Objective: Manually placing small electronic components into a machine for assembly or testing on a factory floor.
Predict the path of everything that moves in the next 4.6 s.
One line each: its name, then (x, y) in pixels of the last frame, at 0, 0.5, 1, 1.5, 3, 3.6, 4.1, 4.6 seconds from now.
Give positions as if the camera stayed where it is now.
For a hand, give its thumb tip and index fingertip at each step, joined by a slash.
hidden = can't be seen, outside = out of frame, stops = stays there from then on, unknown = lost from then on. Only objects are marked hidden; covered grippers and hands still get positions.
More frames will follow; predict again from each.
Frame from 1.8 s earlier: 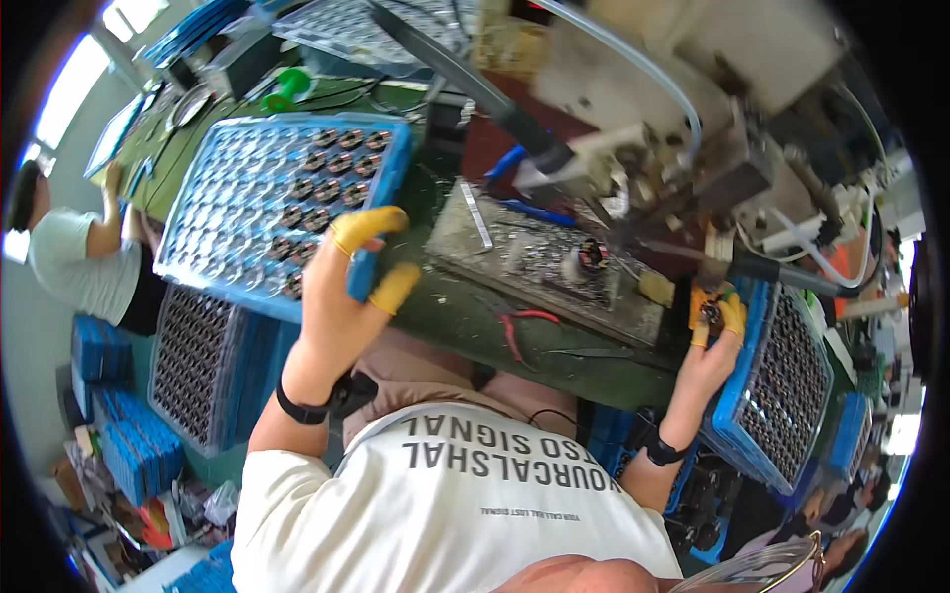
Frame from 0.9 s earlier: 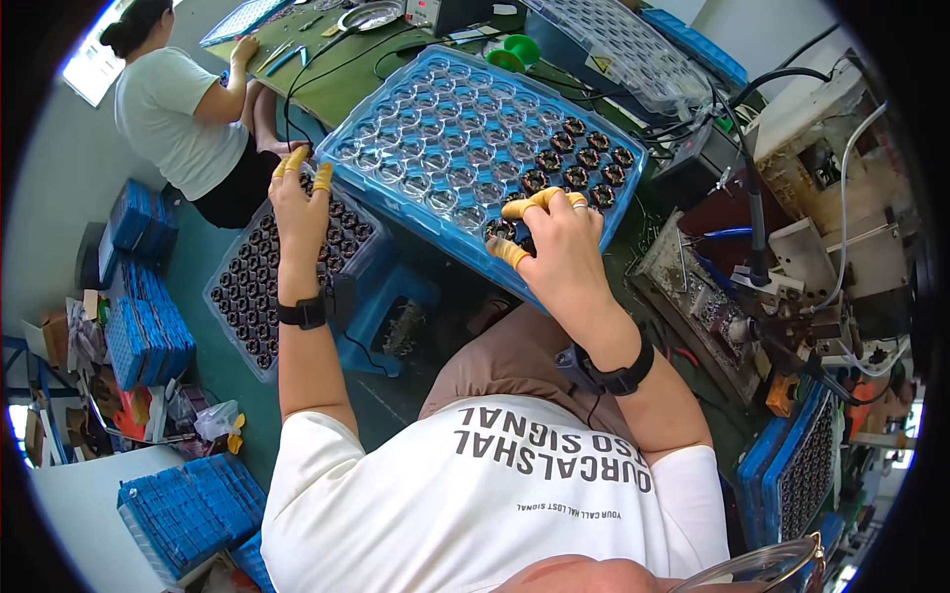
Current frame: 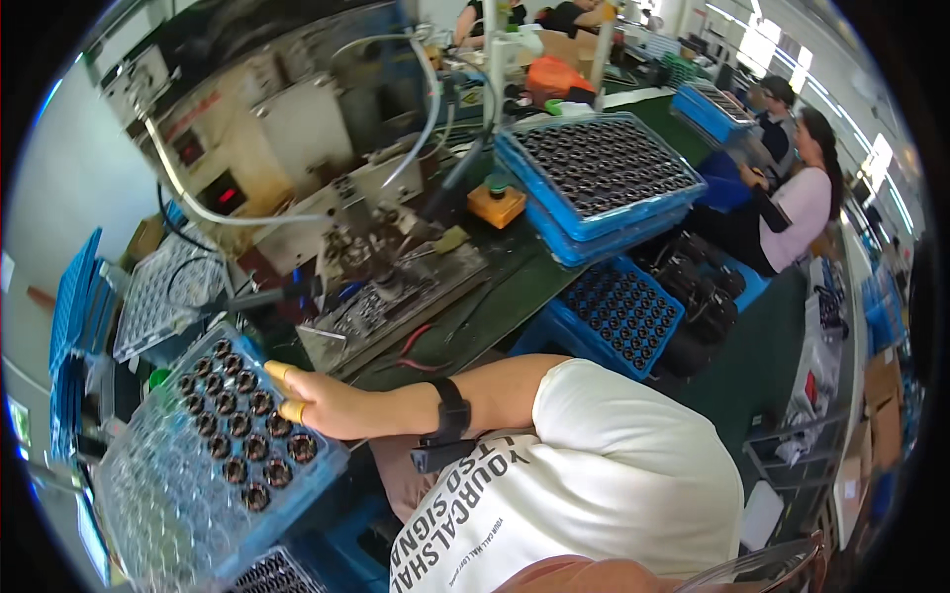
clear plastic tray: (208, 467) (438, 497) (684, 289) (605, 167) (588, 164) stops
round black coil component: (255, 497) (524, 530) (775, 307) (670, 175) hidden hidden hidden hidden
round black coil component: hidden hidden hidden hidden (380, 265) (450, 269) (450, 276) (450, 283)
round black coil component: hidden hidden hidden hidden (231, 379) (233, 359) (369, 276) (375, 278)
left hand: (153, 554)/(141, 547) (205, 581)/(166, 555) (576, 439)/(567, 383) (555, 227)/(541, 199) (242, 383)/(237, 370) (254, 376)/(235, 351) (386, 291)/(356, 277) (392, 289)/(365, 268)
right hand: (281, 408)/(265, 366) (557, 398)/(497, 341) (767, 255)/(751, 217) (676, 150)/(662, 133) (398, 273)/(396, 245) (456, 293)/(460, 260) unknown

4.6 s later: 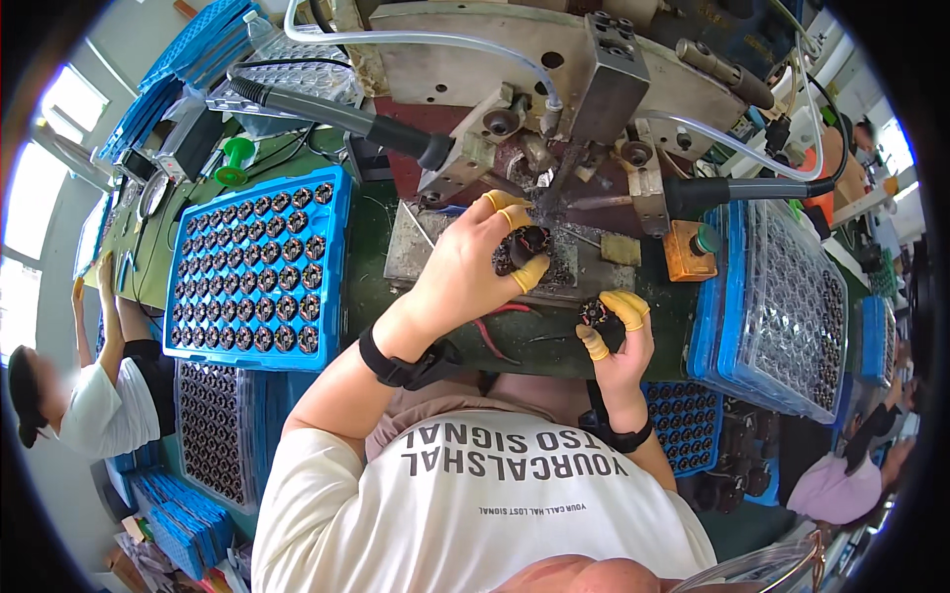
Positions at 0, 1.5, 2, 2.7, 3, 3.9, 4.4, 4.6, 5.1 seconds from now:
round black coil component: (595, 313) (759, 206) hidden hidden hidden hidden hidden hidden hidden
round black coil component: hidden (284, 247) (337, 284) (372, 285) (376, 287) (375, 287) (477, 247) (451, 253) (417, 259)
left hand: (537, 260)/(527, 216) (282, 260)/(280, 225) (347, 302)/(333, 258) (382, 303)/(367, 268) (385, 306)/(370, 271) (385, 304)/(369, 269) (481, 264)/(466, 221) (462, 270)/(445, 230) (428, 273)/(409, 235)
right hand: (575, 325)/(606, 297) (757, 214)/(765, 202) (767, 272)/(776, 241) (619, 317)/(631, 294) (618, 317)/(632, 293) (537, 262)/(567, 225) (517, 248)/(546, 220) stops

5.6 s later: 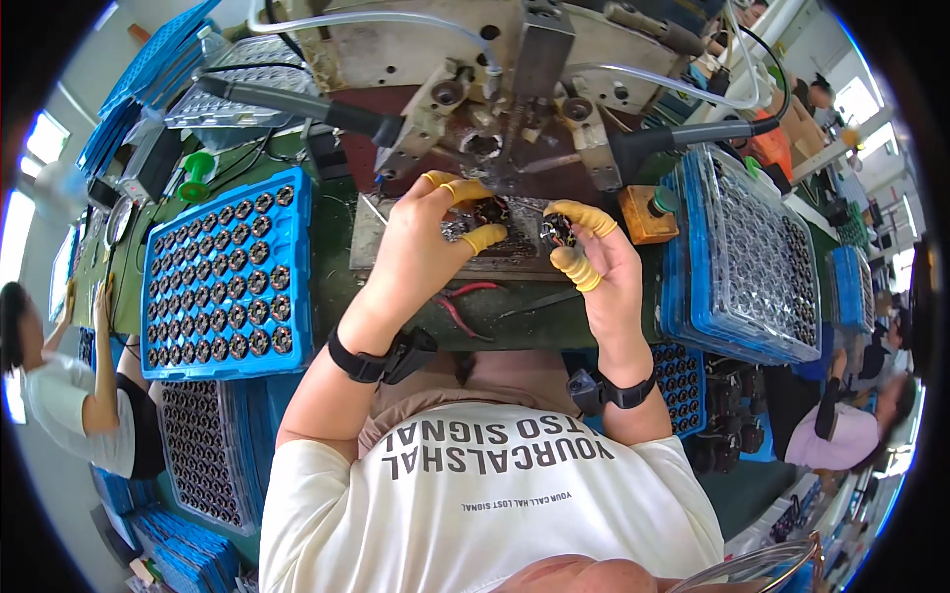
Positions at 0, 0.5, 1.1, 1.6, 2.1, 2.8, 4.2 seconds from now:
round black coil component: (557, 230) (585, 237) (602, 244) (527, 242) (646, 221) (575, 303) (674, 286)
round black coil component: hidden hidden hidden hidden hidden (255, 279) (231, 287)
left hand: (495, 233)/(481, 190) (491, 234)/(475, 195) (497, 236)/(497, 206) (493, 239)/(496, 204) (454, 270)/(424, 213) (258, 306)/(248, 282) (236, 295)/(229, 276)
right hand: (545, 255)/(556, 207) (573, 261)/(586, 217) (581, 254)/(606, 219) (519, 263)/(537, 214) (639, 227)/(660, 209) (551, 317)/(583, 278) (654, 302)/(684, 266)

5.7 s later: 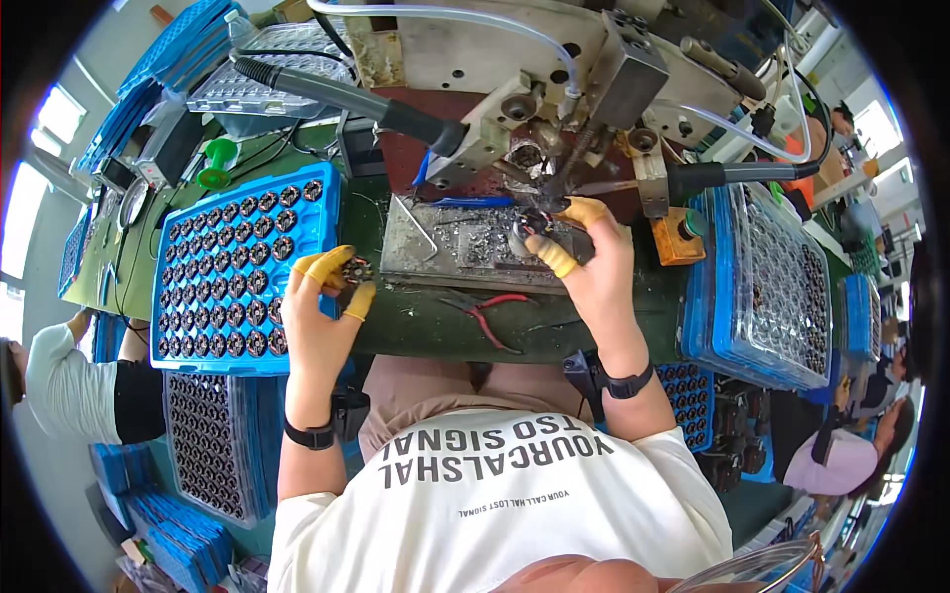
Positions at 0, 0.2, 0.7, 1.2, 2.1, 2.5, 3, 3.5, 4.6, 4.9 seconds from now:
round black coil component: (534, 222) (583, 231) (655, 263) (664, 246) (662, 248) (787, 298) (763, 302) stops
round black coil component: (356, 271) (474, 241) (530, 226) stops
round black coil component: hidden hidden hidden hidden hidden (284, 262) (346, 264) (372, 270) (381, 278) (378, 277)
left hand: (369, 286)/(352, 247) (472, 265)/(461, 218) (538, 250)/(516, 197) (534, 253)/(520, 210) (302, 286)/(292, 259) (285, 276)/(272, 250) (351, 284)/(336, 243) (376, 288)/(363, 252) (390, 294)/(375, 260) (392, 294)/(374, 261)
right hand: (531, 246)/(556, 212) (569, 254)/(593, 220) (644, 274)/(668, 250) (657, 255)/(680, 237) (661, 256)/(677, 232) (771, 304)/(789, 290) (768, 312)/(785, 291) (577, 320)/(583, 299) (538, 252)/(554, 226) (534, 250)/(554, 216)

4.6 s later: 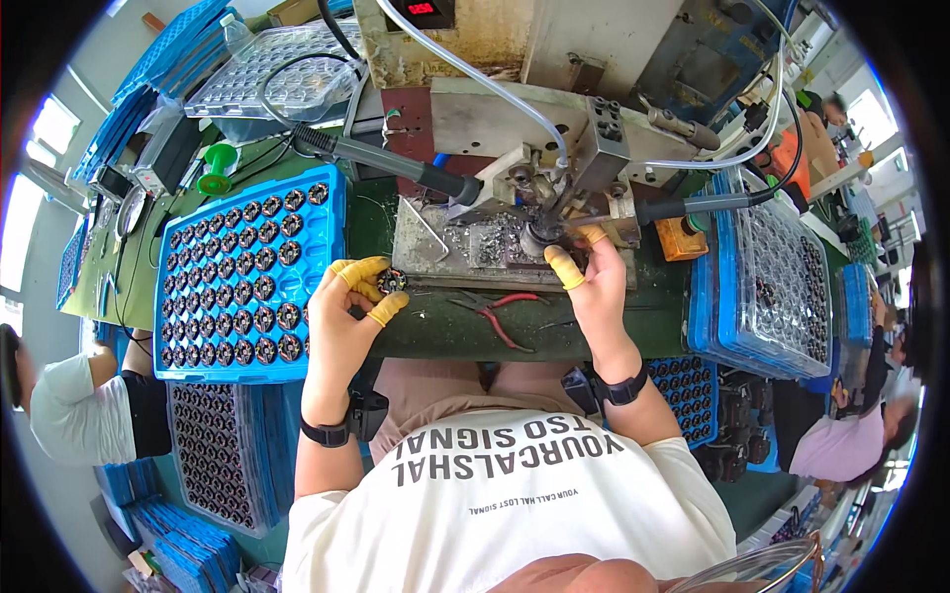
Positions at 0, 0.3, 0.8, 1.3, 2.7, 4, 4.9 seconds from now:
round black coil component: (543, 231) (542, 226) (636, 230) (672, 236) (752, 206) hidden hidden
round black coil component: (392, 282) (389, 281) (543, 226) (534, 224) (541, 231) (541, 231) (542, 223)
round black coil component: hidden hidden hidden hidden (290, 289) (373, 277) (375, 282)
left hand: (401, 297)/(384, 264) (403, 298)/(384, 264) (543, 248)/(527, 204) (544, 249)/(523, 196) (298, 311)/(284, 277) (382, 295)/(365, 261) (382, 299)/(368, 263)
right hand: (547, 251)/(561, 226) (544, 250)/(561, 215) (619, 238)/(636, 213) (660, 240)/(679, 222) (743, 217)/(744, 189) (609, 292)/(622, 266) (538, 250)/(557, 220)

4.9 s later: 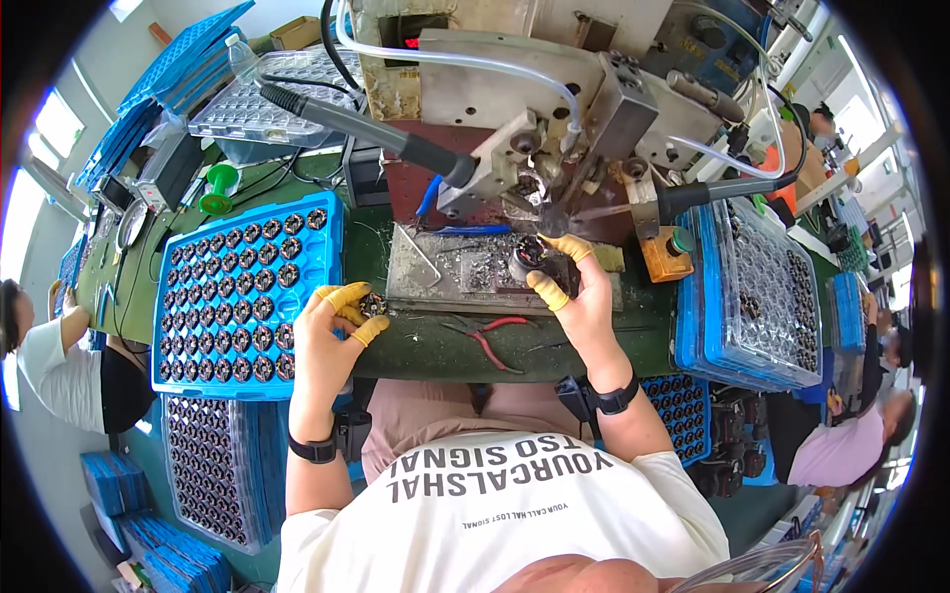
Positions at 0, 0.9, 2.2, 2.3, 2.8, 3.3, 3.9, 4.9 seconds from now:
round black coil component: (530, 249) (653, 261) (742, 214) (734, 213) hidden hidden hidden hidden
round black coil component: (371, 305) (524, 250) (505, 255) (505, 255) (505, 255) (505, 255) (505, 255) (530, 247)
round black coil component: hidden hidden (262, 337) (259, 333) (327, 293) (345, 298) (353, 302) (366, 299)
left hand: (378, 321)/(365, 287) (536, 270)/(518, 232) (271, 343)/(258, 324) (266, 338)/(252, 318) (332, 310)/(318, 272) (354, 315)/(341, 282) (362, 318)/(348, 288) (386, 317)/(362, 279)
right hand: (527, 275)/(545, 246) (639, 266)/(663, 247) (737, 223)/(744, 208) (733, 223)/(739, 205) (732, 246)/(732, 217) (748, 229)/(734, 200) (751, 231)/(743, 210) (526, 268)/(548, 230)

